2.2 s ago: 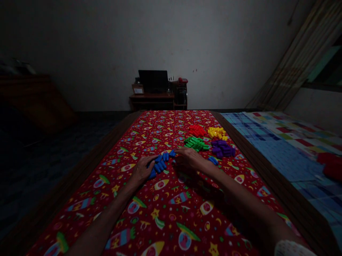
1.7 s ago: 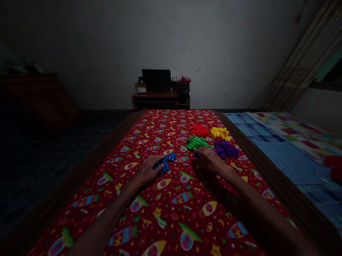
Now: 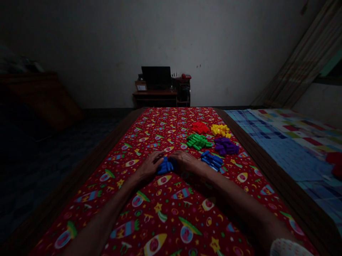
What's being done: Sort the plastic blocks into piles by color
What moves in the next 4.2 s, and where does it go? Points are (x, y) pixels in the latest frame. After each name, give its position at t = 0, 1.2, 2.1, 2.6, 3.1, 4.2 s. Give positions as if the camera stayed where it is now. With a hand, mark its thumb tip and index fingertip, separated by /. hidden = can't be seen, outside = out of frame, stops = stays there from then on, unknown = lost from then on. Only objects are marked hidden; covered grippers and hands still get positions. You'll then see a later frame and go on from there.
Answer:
bunch of blue plastic blocks: (166, 166) (174, 162) (176, 156) (205, 161) (209, 163) (209, 163)
left hand: (162, 159)/(165, 152) (171, 170)/(174, 157) (174, 163)/(175, 152) (197, 164)/(201, 157) (168, 154)/(170, 148) (141, 152)/(144, 150)
right hand: (177, 162)/(170, 160) (203, 165)/(198, 162) (209, 152)/(203, 148) (217, 157)/(208, 150) (227, 138)/(222, 132) (243, 136)/(240, 138)

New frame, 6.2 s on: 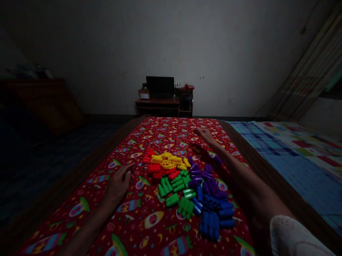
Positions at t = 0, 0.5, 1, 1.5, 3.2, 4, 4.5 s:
pile of multicolored plastic blocks: hidden (184, 183) (159, 173) (159, 179) (150, 176) (152, 179) (156, 183)
left hand: (131, 171)/(135, 164) (236, 244)/(239, 231) (174, 191)/(181, 183) (132, 206)/(134, 174) (127, 164)/(127, 154) (132, 153)/(130, 147) (152, 150)/(156, 145)

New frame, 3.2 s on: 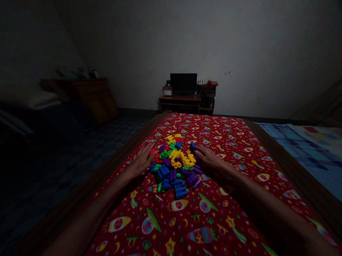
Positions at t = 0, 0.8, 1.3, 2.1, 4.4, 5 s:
pile of multicolored plastic blocks: (175, 166) (174, 169) (181, 173) (169, 159) (187, 170) (198, 173)
left hand: (157, 152)/(156, 143) (160, 144)/(157, 138) (179, 143)/(181, 138) (169, 181)/(172, 163) (196, 133)/(197, 137) (189, 158)/(191, 149)
right hand: (194, 151)/(190, 148) (163, 136)/(163, 136) (191, 143)/(191, 148) (186, 155)/(185, 147) (254, 168)/(253, 163) (255, 168)/(254, 162)

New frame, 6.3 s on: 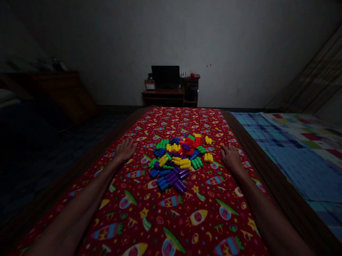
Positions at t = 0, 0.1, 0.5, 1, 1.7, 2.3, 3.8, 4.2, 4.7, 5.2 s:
pile of multicolored plastic blocks: (177, 159) (177, 159) (180, 157) (187, 154) (181, 149) (177, 151) stops
yellow plastic block: hidden hidden hidden hidden hidden (206, 158) (220, 132) stops
yellow plastic block: hidden hidden hidden hidden hidden (192, 152) (192, 152) (192, 152) (217, 135) (216, 136)
left hand: (134, 145)/(132, 140) (136, 148)/(134, 141) (171, 197)/(178, 176) (178, 163)/(178, 147) (197, 181)/(203, 170) (153, 136)/(156, 136) (156, 140)/(158, 140) stops
right hand: (222, 151)/(222, 146) (222, 150)/(222, 146) (222, 151)/(222, 146) (223, 147)/(220, 144) (206, 130)/(204, 136) (203, 143)/(201, 138) (221, 134)/(224, 131) (192, 149)/(192, 148) (218, 133)/(218, 131) (197, 136)/(197, 137)

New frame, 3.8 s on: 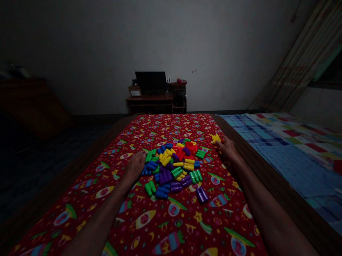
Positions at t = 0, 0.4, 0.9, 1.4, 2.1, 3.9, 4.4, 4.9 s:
yellow plastic block: (189, 164) (188, 165) (212, 142) stops
right hand: (217, 141)/(219, 137) (189, 162)/(189, 161) (214, 140)/(213, 138) (192, 145)/(192, 146) (221, 136)/(222, 141) unknown

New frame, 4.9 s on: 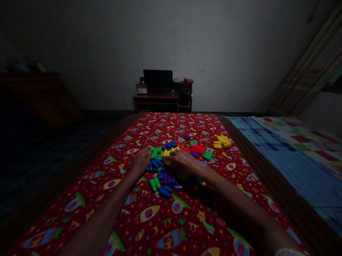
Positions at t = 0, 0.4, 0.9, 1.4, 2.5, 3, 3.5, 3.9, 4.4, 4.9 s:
yellow plastic block: (168, 159) (204, 132) (216, 139) hidden hidden hidden hidden hidden hidden hidden
yellow plastic block: (167, 153) (167, 153) (167, 153) (167, 153) (167, 153) (173, 146) (219, 134) hidden hidden hidden
yellow plastic block: (184, 166) (184, 166) (184, 166) (184, 166) (184, 166) (184, 166) (184, 166) (184, 166) (193, 153) (225, 146)
right hand: (171, 164)/(165, 162) (204, 133)/(206, 139) (216, 132)/(218, 137) (176, 155)/(171, 153) (190, 135)/(188, 136) (174, 148)/(171, 143) (219, 133)/(219, 129) (194, 157)/(192, 159) (194, 156)/(194, 159) (225, 143)/(224, 142)

